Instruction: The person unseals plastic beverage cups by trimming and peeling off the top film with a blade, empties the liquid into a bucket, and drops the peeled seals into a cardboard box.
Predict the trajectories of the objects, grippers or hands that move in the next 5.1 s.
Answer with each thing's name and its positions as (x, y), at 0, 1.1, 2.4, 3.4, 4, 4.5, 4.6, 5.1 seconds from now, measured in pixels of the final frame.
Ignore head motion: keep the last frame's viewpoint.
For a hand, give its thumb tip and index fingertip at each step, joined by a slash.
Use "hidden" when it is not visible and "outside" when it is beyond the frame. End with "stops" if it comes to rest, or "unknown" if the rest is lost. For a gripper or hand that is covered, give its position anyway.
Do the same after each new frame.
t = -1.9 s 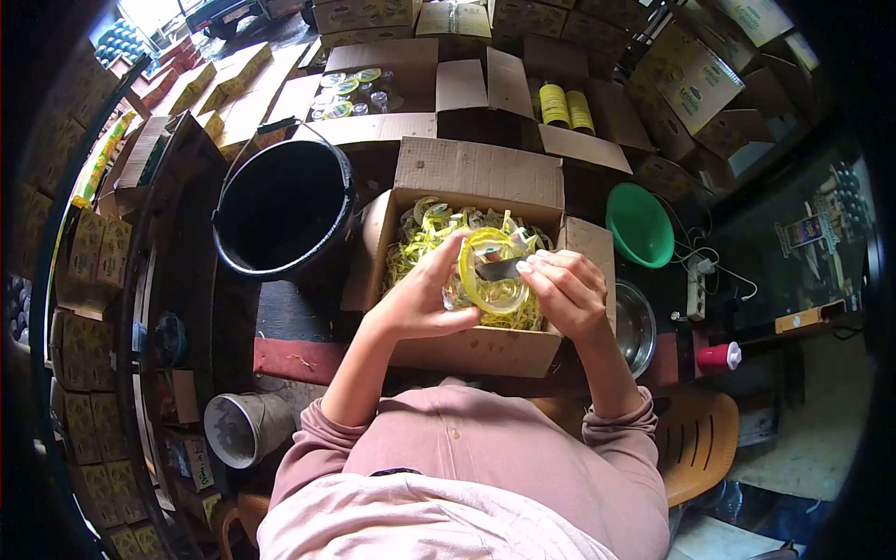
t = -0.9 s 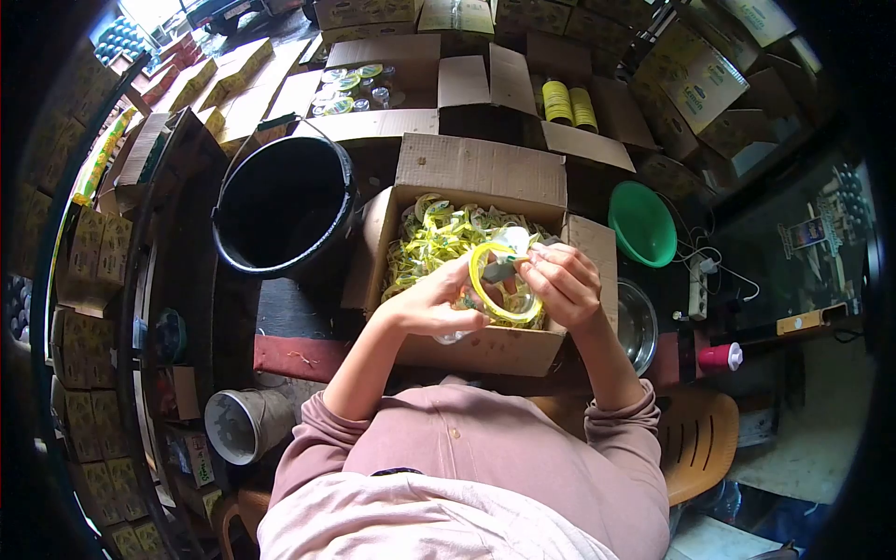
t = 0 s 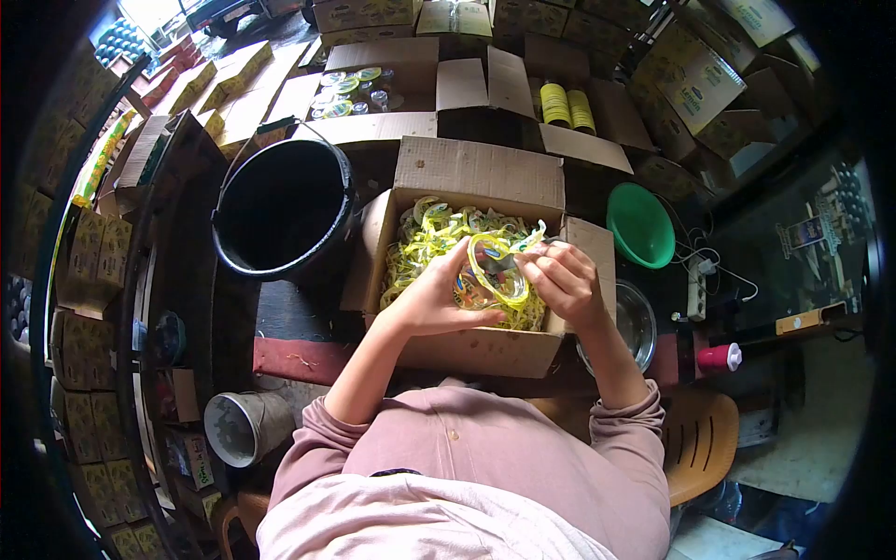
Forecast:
clear plastic cup with yellow rim: (487, 277) (472, 282) (459, 255) (474, 271) (470, 262) (476, 267) (478, 268) (480, 280)
small metal blade: (505, 262) (528, 225) (512, 263) (517, 240) (520, 260) (525, 258) (526, 258) (521, 252)
left hand: (494, 314)/(493, 241) (480, 304)/(498, 260) (488, 286)/(452, 230) (490, 298)/(454, 248) (492, 293)/(461, 243) (494, 299)/(462, 247) (495, 299)/(463, 247) (482, 314)/(458, 243)
right hand: (529, 271)/(524, 261) (529, 235)/(535, 223) (500, 280)/(514, 274) (510, 265)/(519, 257) (512, 284)/(522, 276) (518, 282)/(528, 274) (520, 282)/(529, 273) (519, 274)/(524, 265)

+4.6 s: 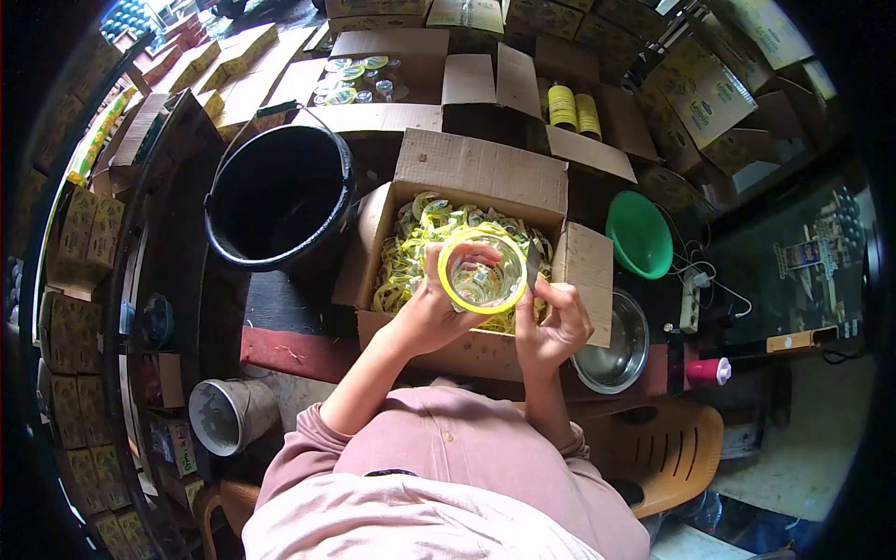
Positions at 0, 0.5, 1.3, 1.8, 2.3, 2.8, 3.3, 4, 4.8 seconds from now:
small metal blade: (532, 266) (527, 259) (523, 271) (530, 255) (527, 262) (525, 262) (518, 263) (525, 263) (515, 253)
left hand: (497, 306)/(468, 251) (481, 319)/(464, 246) (500, 309)/(478, 242) (495, 316)/(488, 256) (489, 325)/(483, 257) (487, 332)/(483, 253) (479, 324)/(488, 250) (493, 303)/(481, 237) (493, 317)/(491, 255)
right hand: (524, 291)/(534, 282) (523, 281)/(530, 273) (519, 292)/(528, 289) (523, 281)/(533, 277) (525, 285)/(532, 278) (527, 282)/(534, 274) (528, 280)/(530, 273) (522, 279)/(543, 259) (517, 275)/(523, 259)

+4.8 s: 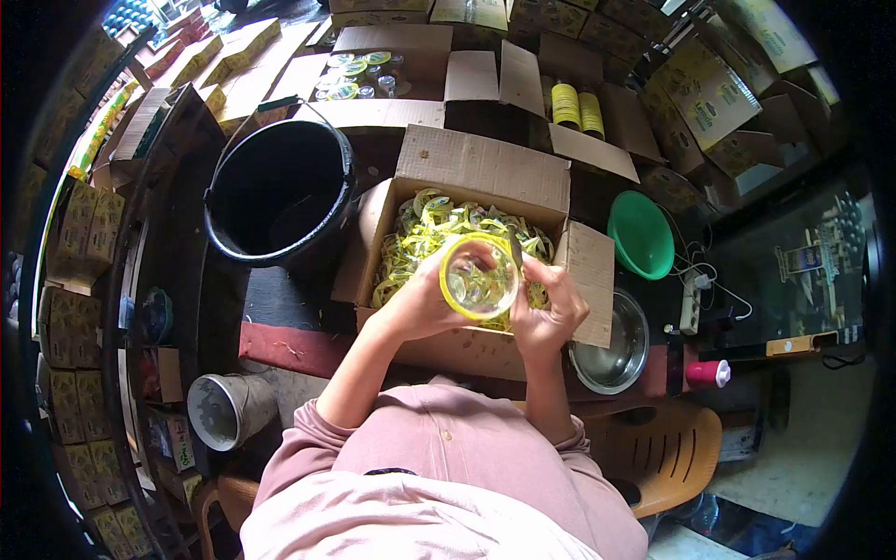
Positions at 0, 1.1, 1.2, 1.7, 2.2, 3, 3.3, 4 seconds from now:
clear plastic cup with yellow rim: (477, 277) (478, 278) (478, 277) (484, 293) (489, 298) (486, 284) (486, 289) (477, 268)
small metal blade: (517, 252) (530, 260) (527, 266) (520, 259) (524, 260) (531, 264) (528, 259) (550, 268)
left hand: (493, 316)/(492, 254) (495, 321)/(486, 233) (494, 317)/(475, 230) (488, 334)/(490, 255) (488, 342)/(498, 264) (494, 322)/(495, 251) (487, 333)/(498, 256) (493, 306)/(489, 242)
right hand: (518, 275)/(525, 259) (522, 284)/(534, 270) (520, 291)/(531, 277) (522, 286)/(530, 272) (520, 285)/(532, 270) (527, 288)/(537, 274) (521, 284)/(535, 272) (536, 288)/(553, 279)

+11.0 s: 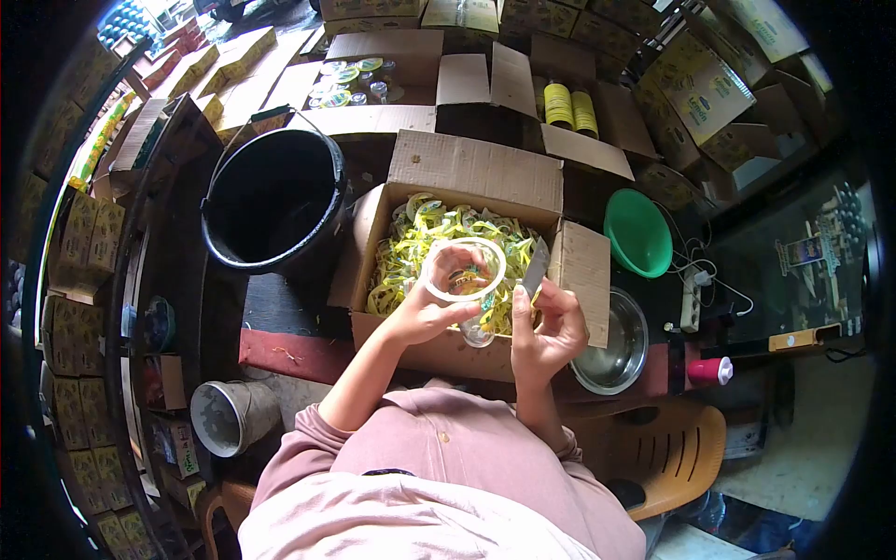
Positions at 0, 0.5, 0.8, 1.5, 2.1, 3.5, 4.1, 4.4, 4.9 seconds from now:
clear plastic cup with yellow rim: (468, 284) (470, 281) (473, 286) (475, 294) (473, 289) (471, 299) (473, 304) (477, 308) (429, 294)
small metal blade: (535, 269) (522, 275) (524, 273) (523, 270) (521, 275) (518, 277) (517, 280) (518, 274) (499, 284)
left hand: (481, 312)/(474, 255) (486, 321)/(477, 254) (482, 326)/(476, 259) (479, 330)/(477, 265) (480, 327)/(481, 259) (478, 347)/(489, 269) (475, 349)/(490, 276) (477, 350)/(499, 286) (421, 338)/(457, 262)
right hand: (516, 295)/(535, 282) (505, 304)/(524, 287) (509, 302)/(525, 286) (515, 299)/(527, 289) (513, 304)/(525, 290) (519, 308)/(526, 291) (517, 308)/(524, 294) (511, 297)/(523, 287) (512, 296)/(538, 235)

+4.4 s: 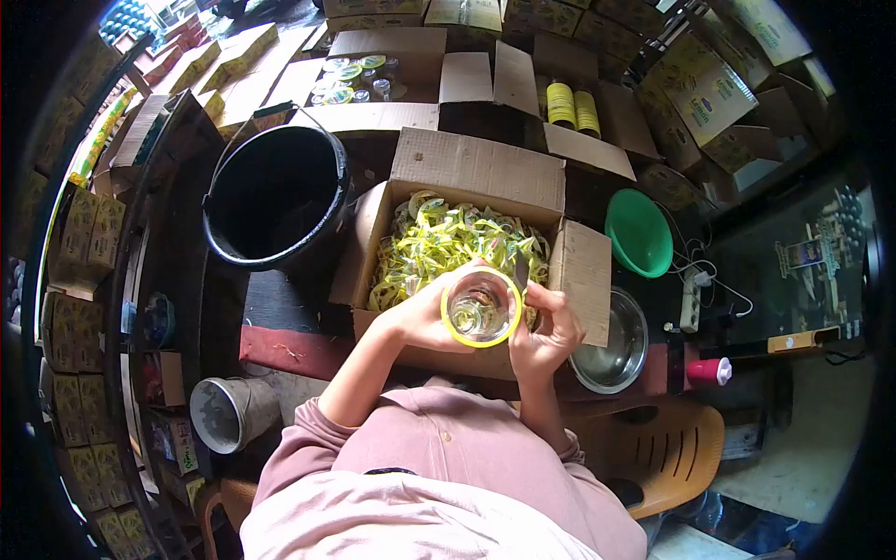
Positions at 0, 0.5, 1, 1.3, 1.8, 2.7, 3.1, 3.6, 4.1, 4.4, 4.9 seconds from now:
clear plastic cup with yellow rim: (480, 307) (434, 293) (415, 260) (424, 259) (409, 239) (416, 255) (405, 239) (406, 245) (305, 181) (277, 186) (295, 175)
small metal blade: (521, 273) (501, 282) (574, 307) (597, 299) (588, 289) (587, 307) stops
left hand: (480, 349)/(502, 285) (425, 336)/(462, 261) (438, 297)/(426, 227) (437, 294)/(423, 222) (431, 271)/(419, 212) (433, 289)/(432, 236) (418, 272)/(416, 216) (420, 282)/(417, 212) (291, 227)/(331, 194) (272, 327)/(327, 268) (208, 225)/(210, 213)
right hand: (514, 296)/(526, 287) (514, 295)/(541, 235) (568, 318)/(591, 305) (591, 309)/(610, 300) (572, 276)/(583, 266) (420, 270)/(424, 260) (474, 259)/(482, 258) (481, 274)/(489, 256) (351, 176)/(355, 159) (292, 197)/(282, 173) (307, 194)/(306, 138)

